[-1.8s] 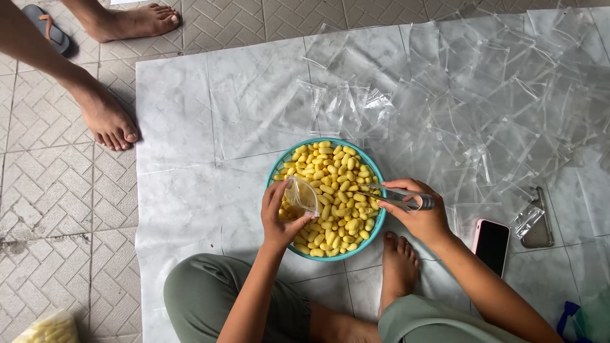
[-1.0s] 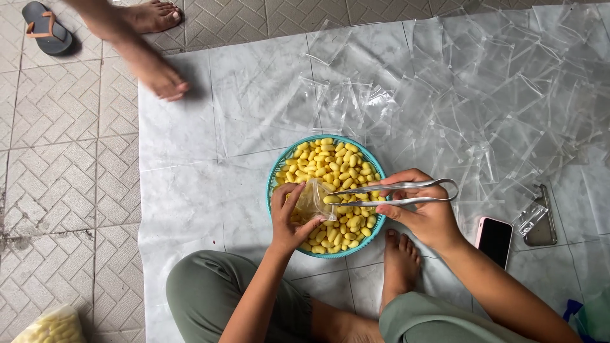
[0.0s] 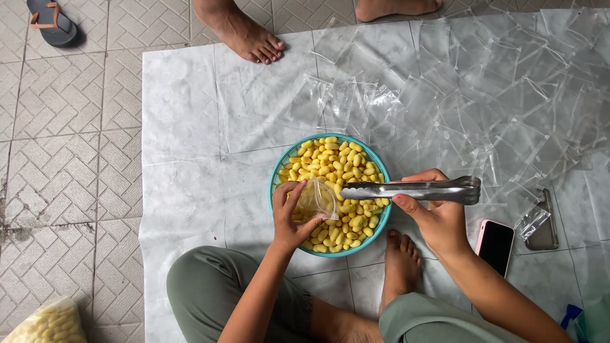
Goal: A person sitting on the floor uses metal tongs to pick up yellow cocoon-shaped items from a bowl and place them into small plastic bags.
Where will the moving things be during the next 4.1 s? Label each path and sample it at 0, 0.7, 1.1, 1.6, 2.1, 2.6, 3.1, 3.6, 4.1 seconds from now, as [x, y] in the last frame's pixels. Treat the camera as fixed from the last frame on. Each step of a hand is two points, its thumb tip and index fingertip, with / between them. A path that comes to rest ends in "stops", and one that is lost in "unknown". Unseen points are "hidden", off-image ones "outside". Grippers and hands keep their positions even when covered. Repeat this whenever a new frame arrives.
metal tongs: [412, 191] [408, 175] [412, 175] [402, 191] [395, 179] [412, 183] [406, 197] [398, 185] [396, 210]
right hand: [393, 196]/[405, 184] [384, 180]/[404, 168] [393, 179]/[408, 166] [380, 201]/[392, 182] [371, 187]/[379, 167] [387, 192]/[400, 171] [380, 209]/[393, 188] [375, 197]/[382, 175] [370, 225]/[379, 199]

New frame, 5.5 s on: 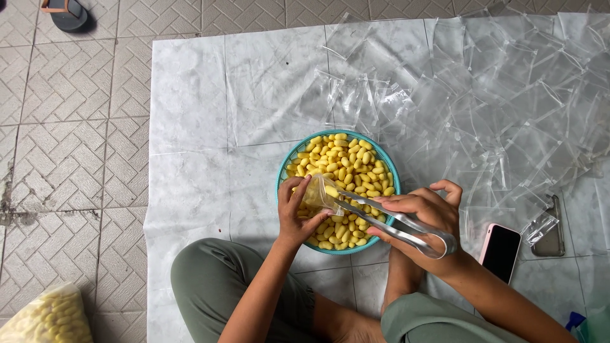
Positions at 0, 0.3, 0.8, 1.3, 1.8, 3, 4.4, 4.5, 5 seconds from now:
metal tongs: [396, 221] [406, 194] [401, 179] [400, 174] [404, 193] [414, 195] [383, 185] [392, 183] [421, 183]
small clear zip bag with yellow cocoons: [320, 194] [322, 195] [322, 196] [322, 195] [319, 193] [320, 193] [312, 185] [316, 186] [342, 191]
left hand: [333, 211]/[308, 175] [333, 211]/[307, 176] [334, 211]/[308, 176] [333, 211]/[309, 176] [331, 210]/[304, 173] [330, 208]/[304, 174] [336, 208]/[287, 168] [334, 208]/[292, 168] [348, 221]/[342, 200]
right hand: [369, 224]/[386, 208] [378, 198]/[395, 181] [374, 181]/[390, 174] [379, 177]/[394, 167] [373, 203]/[393, 178] [390, 203]/[406, 186] [365, 191]/[378, 178] [378, 185]/[389, 176] [412, 183]/[415, 178]

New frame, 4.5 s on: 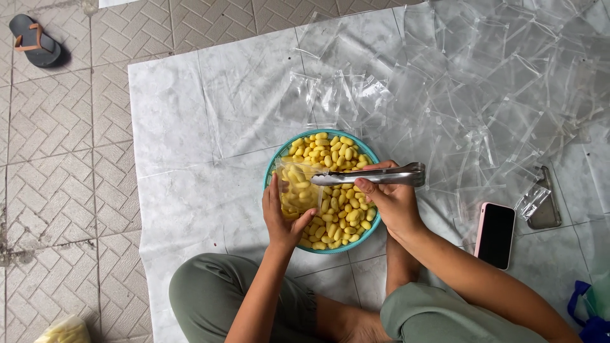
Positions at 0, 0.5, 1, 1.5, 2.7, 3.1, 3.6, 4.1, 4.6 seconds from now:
metal tongs: [370, 176] [399, 173] [406, 175] [421, 178] [422, 181] [418, 183] [419, 185] stops
small clear zip bag with yellow cocoons: [298, 188] [324, 190] [328, 193] [342, 194] [343, 199] [344, 203] [346, 208] stops
left hand: [319, 208]/[272, 174] [333, 219]/[326, 199] [342, 216]/[333, 194] [354, 208]/[350, 199] [330, 188]/[330, 180] [337, 187]/[335, 185] [336, 186]/[331, 184] [342, 191]/[336, 189] [335, 197]/[339, 194]
right hand: [355, 180]/[366, 170] [391, 173]/[394, 168] [395, 178]/[401, 170] [408, 183]/[414, 172] [408, 187]/[414, 177] [405, 187]/[411, 179] [405, 190]/[412, 180] [404, 190]/[409, 181] [401, 193]/[407, 183]

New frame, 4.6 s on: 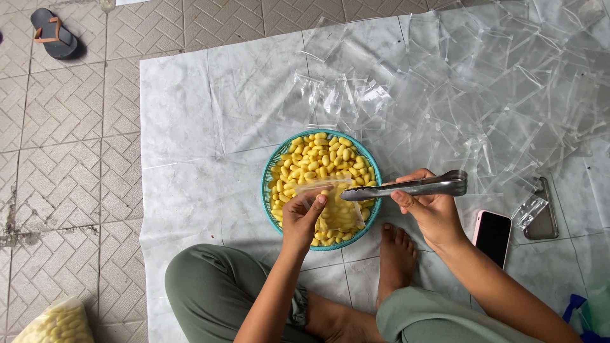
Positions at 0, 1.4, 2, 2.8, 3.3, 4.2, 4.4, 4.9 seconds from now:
metal tongs: [405, 188] [410, 183] [407, 184] [407, 186] [400, 190] [404, 188] [405, 203] [385, 208]
small clear zip bag with yellow cocoons: [335, 205] [329, 191] [328, 197] [333, 201] [319, 200] [306, 207] [307, 209] [316, 207]
left hand: [326, 193]/[331, 191] [348, 221]/[339, 202] [342, 220]/[337, 212] [337, 206]/[341, 204] [324, 199]/[326, 192] [308, 207]/[303, 198] [308, 206]/[307, 199] [311, 207]/[311, 197]
right hand: [391, 193]/[398, 183] [400, 185]/[406, 178] [397, 186]/[403, 178] [398, 189]/[404, 180] [385, 195]/[393, 184] [379, 197]/[392, 180] [378, 214]/[392, 189] [365, 222]/[376, 195]

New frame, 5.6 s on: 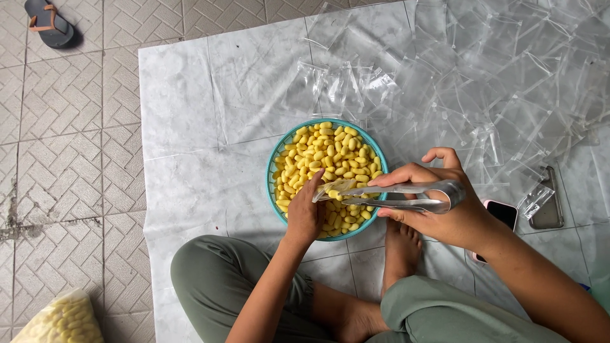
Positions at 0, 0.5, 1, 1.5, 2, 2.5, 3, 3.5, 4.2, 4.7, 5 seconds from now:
metal tongs: [402, 196] [418, 169] [417, 170] [395, 200] [384, 195] [389, 199] [376, 197] [394, 168] [368, 175] [357, 180] [357, 183]
small clear zip bag with yellow cocoons: [333, 192] [329, 191] [329, 192] [328, 193] [327, 194] [327, 193] [327, 197] [297, 186] [307, 201] [331, 207] [351, 215]
left hand: [322, 196]/[320, 169] [318, 197]/[315, 168] [320, 196]/[315, 167] [317, 199]/[316, 171] [322, 197]/[317, 172] [323, 197]/[321, 175] [336, 199]/[331, 178] [284, 185]/[284, 191] [287, 186]/[284, 181] [328, 189]/[325, 182] [359, 198]/[356, 193]
right hand: [375, 215]/[378, 185] [389, 178]/[396, 153] [397, 181]/[405, 161] [371, 212]/[374, 189] [361, 206]/[369, 185] [361, 203]/[371, 189] [356, 198]/[363, 187] [385, 175]/[392, 157] [375, 187]/[391, 155] [384, 187]/[385, 156] [370, 198]/[365, 186]

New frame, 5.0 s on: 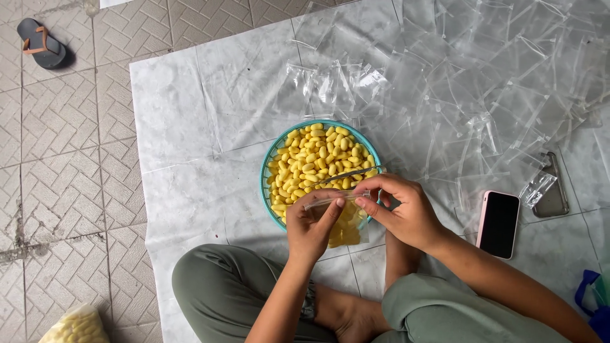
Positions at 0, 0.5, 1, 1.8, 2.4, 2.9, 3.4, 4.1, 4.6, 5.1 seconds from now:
small clear zip bag with yellow cocoons: [341, 217] [339, 221] [337, 231] [247, 207] [183, 205] [185, 182] [182, 181] [170, 189] stops
empty small clear zip bag: hidden hidden hidden hidden hidden hidden [419, 150] [433, 119] [303, 212] [293, 220]
left hand: [346, 200]/[344, 195] [363, 215]/[356, 211] [358, 223]/[354, 222] [216, 179]/[218, 182] [171, 185]/[137, 183] [196, 204]/[195, 179] [196, 199]/[192, 177] [219, 175]/[202, 161] [303, 225]/[307, 185] [282, 234]/[267, 182]
right hand: [358, 199]/[352, 188] [366, 209]/[360, 205] [364, 217]/[363, 217] [413, 153]/[414, 141] [425, 157]/[425, 156] [413, 165]/[425, 139] [418, 160]/[421, 146] [432, 135]/[443, 141] [344, 229]/[349, 234] [392, 189]/[403, 193]

